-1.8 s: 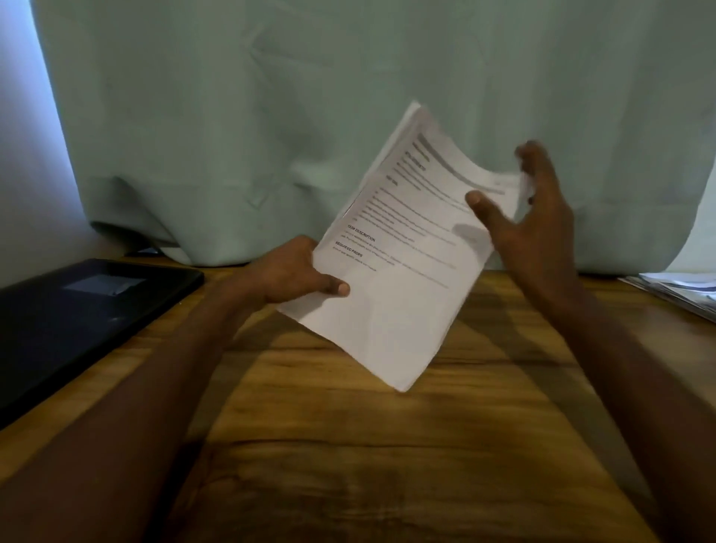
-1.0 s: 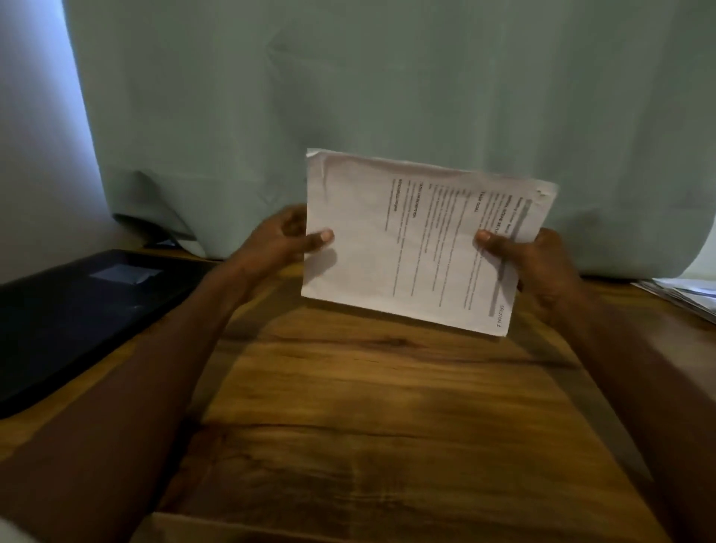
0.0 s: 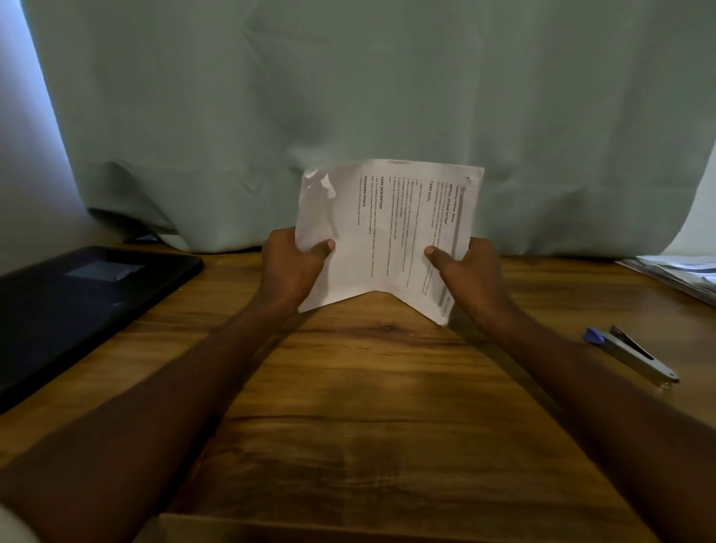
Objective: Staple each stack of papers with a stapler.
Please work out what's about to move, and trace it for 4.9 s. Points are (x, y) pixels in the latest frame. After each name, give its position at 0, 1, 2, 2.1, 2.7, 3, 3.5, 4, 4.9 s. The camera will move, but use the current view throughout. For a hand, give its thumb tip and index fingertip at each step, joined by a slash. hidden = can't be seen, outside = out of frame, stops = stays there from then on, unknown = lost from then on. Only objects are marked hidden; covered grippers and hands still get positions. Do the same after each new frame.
stack of printed white papers: (388, 232) (388, 215) (389, 317) (382, 324) (384, 336) (386, 329) (417, 346) (417, 351) (415, 392)
small silver stapler with blue tip: (632, 354) (632, 354) (632, 354) (632, 354) (632, 354) (632, 354) (632, 354) (609, 346) (427, 259)
left hand: (331, 235)/(311, 223) (337, 260)/(311, 239) (330, 232)/(344, 261) (347, 250)/(352, 270) (320, 251)/(331, 240) (330, 247)/(346, 262) (367, 266)/(374, 263) (374, 268)/(381, 267) (396, 278)/(402, 272)
right hand: (434, 245)/(439, 230) (439, 250)/(444, 245) (421, 285)/(413, 263) (414, 290)/(405, 267) (408, 296)/(394, 275) (411, 296)/(399, 274) (539, 292)/(583, 285) (558, 328)/(582, 322) (416, 266)/(406, 244)

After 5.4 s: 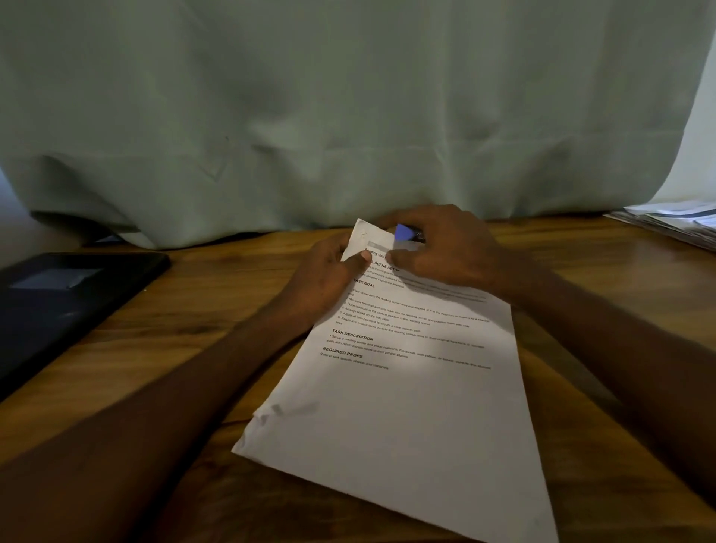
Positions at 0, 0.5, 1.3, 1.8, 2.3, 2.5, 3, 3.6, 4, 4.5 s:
stack of printed white papers: (408, 364) (406, 366) (403, 385) (405, 388) (412, 387) (418, 382) (418, 391) (438, 392) (421, 382) (398, 375)
small silver stapler with blue tip: (411, 234) (410, 229) (447, 238) (419, 247) (401, 261) (398, 263) (397, 264) (391, 268) (383, 246) (433, 251)
left hand: (371, 250)/(375, 246) (374, 251)/(376, 247) (365, 248)/(363, 256) (369, 254)/(367, 260) (374, 252)/(375, 248) (366, 247)/(363, 244) (379, 256)/(371, 256) (376, 261)/(372, 259) (361, 251)/(359, 251) (359, 266)/(347, 248)
right hand: (387, 250)/(381, 228) (388, 241)/(386, 232) (416, 192)/(418, 233) (395, 257)/(393, 246) (391, 278)/(380, 251) (389, 275)/(378, 248) (387, 275)/(378, 253) (381, 280)/(375, 253) (380, 254)/(373, 232) (414, 255)/(424, 245)

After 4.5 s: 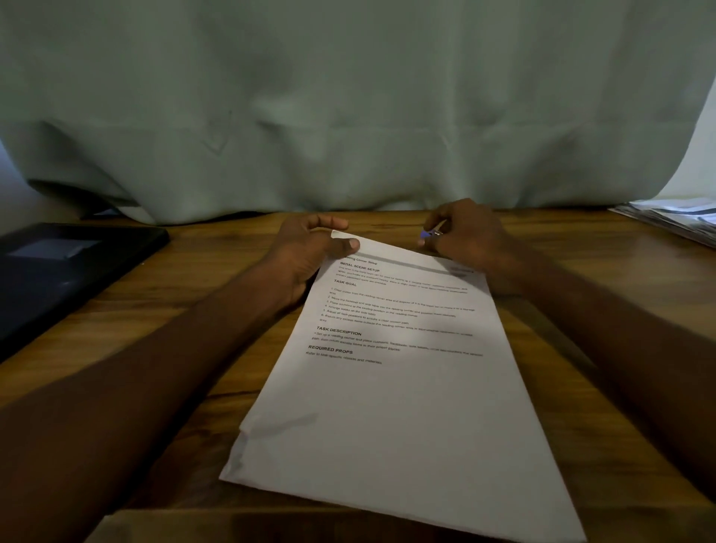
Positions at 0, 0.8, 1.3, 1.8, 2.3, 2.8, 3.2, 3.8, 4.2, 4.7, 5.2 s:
stack of printed white papers: (394, 356) (344, 286) (352, 241) (340, 234) (211, 284) (228, 287) (226, 286) (208, 284) (208, 284) hidden hidden
small silver stapler with blue tip: (434, 234) hidden hidden hidden (443, 257) stops
stack of printed white papers: (682, 213) (682, 213) (682, 213) (682, 213) (682, 213) (682, 213) (682, 213) (682, 213) (682, 213) (682, 213) outside
left hand: (359, 247)/(347, 228) (273, 208)/(264, 207) (319, 224)/(318, 210) (290, 230)/(287, 220) (138, 278)/(134, 256) (186, 297)/(178, 274) (181, 301)/(162, 277) (372, 213)/(366, 244) (563, 203)/(560, 227) outside outside
right hand: (415, 239)/(425, 230) (379, 233)/(378, 224) (388, 224)/(389, 221) (384, 232)/(375, 226) (244, 283)/(257, 255) (222, 306)/(241, 273) (226, 310)/(243, 277) (434, 180)/(417, 170) (668, 228)/(655, 224) outside outside

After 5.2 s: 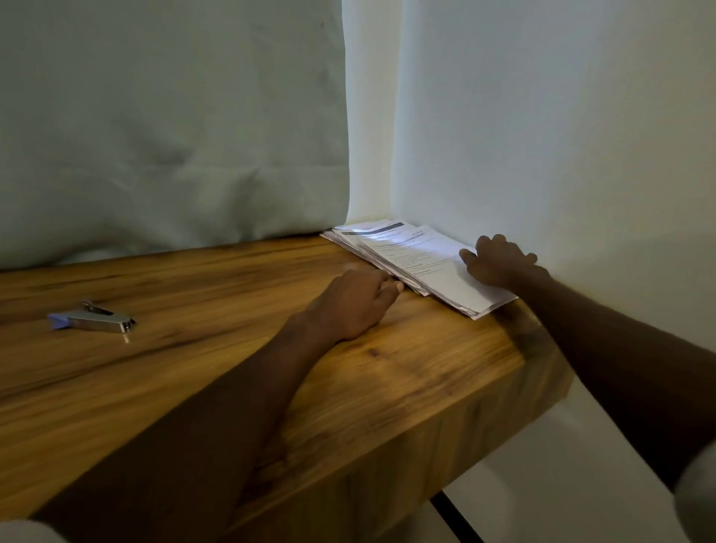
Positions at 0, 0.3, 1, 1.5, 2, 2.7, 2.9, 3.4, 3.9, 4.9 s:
stack of printed white papers: (431, 263) (432, 264) (414, 278) (366, 258) (404, 273) (357, 266) (345, 252) (339, 261) (318, 261) (183, 211)
left hand: (400, 282)/(388, 298) (397, 275)/(396, 289) (361, 263)/(363, 268) (317, 259)/(317, 257) (372, 276)/(359, 264) (313, 267)/(314, 262) (300, 263)/(304, 262) (304, 267)/(307, 249) (276, 267)/(281, 254) (120, 259)/(120, 208)
right hand: (466, 250)/(485, 249) (457, 249)/(484, 244) (451, 254)/(470, 264) (461, 257)/(472, 267) (467, 263)/(459, 255) (422, 265)/(440, 268) (440, 275)/(448, 266) (447, 274)/(440, 274) (431, 265)/(432, 260) (247, 200)/(244, 210)

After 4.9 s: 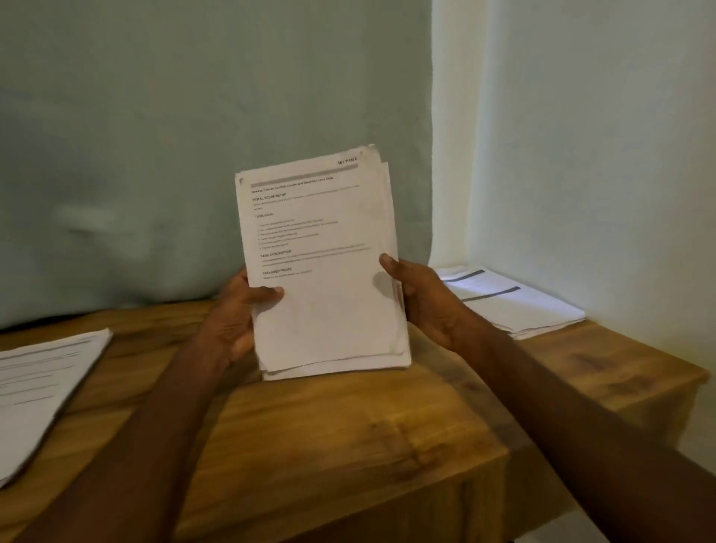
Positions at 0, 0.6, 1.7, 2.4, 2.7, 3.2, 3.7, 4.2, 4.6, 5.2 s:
stack of printed white papers: (324, 266) (184, 280) (188, 285) (194, 287) (191, 285) (183, 282) (181, 286) (188, 290) (187, 287) (200, 306)
left hand: (285, 300)/(285, 265) (141, 305)/(129, 282) (147, 313)/(136, 290) (148, 305)/(137, 286) (140, 309)/(126, 292) (131, 308)/(117, 293) (132, 309)/(119, 295) (140, 308)/(124, 293) (132, 313)/(116, 298) (159, 319)/(147, 292)
right hand: (377, 262)/(366, 266) (248, 275)/(246, 275) (242, 293)/(245, 278) (255, 280)/(259, 272) (262, 271)/(261, 271) (256, 272)/(266, 269) (266, 268)/(273, 264) (256, 280)/(270, 269) (267, 270)/(274, 266) (259, 270)/(246, 275)

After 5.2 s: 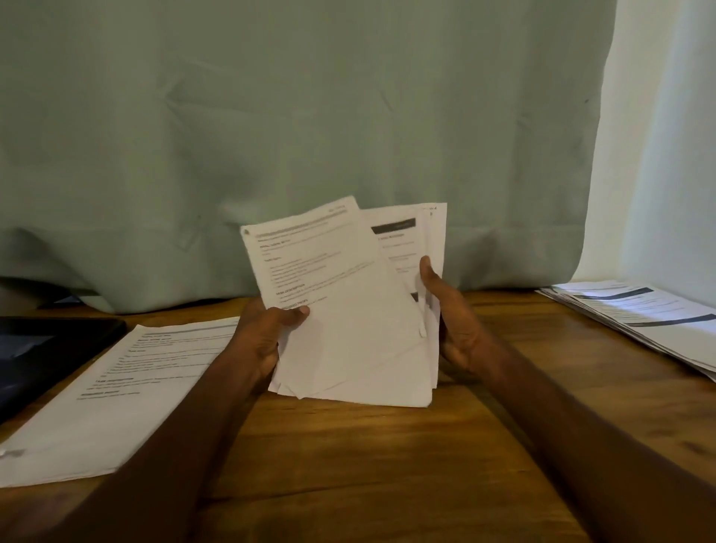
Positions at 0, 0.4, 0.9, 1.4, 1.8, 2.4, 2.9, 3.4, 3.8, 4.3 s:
stack of printed white papers: (349, 305) (354, 298) (347, 252) (367, 239) (368, 255) (355, 251) (359, 259) (354, 254) (348, 270) (354, 258)
left hand: (310, 313)/(301, 286) (315, 286)/(306, 259) (317, 262)/(298, 241) (313, 271)/(306, 246) (318, 291)/(310, 278) (325, 293)/(315, 274) (335, 292)/(323, 285) (335, 299)/(318, 297) (314, 282)/(312, 275) (334, 306)/(317, 289)
right hand: (414, 272)/(395, 276) (408, 291)/(398, 268) (389, 278)/(397, 262) (396, 283)/(402, 264) (392, 285)/(394, 279) (383, 300)/(389, 284) (388, 294)/(383, 288) (385, 302)/(384, 299) (378, 320)/(380, 306) (377, 308)/(379, 295)

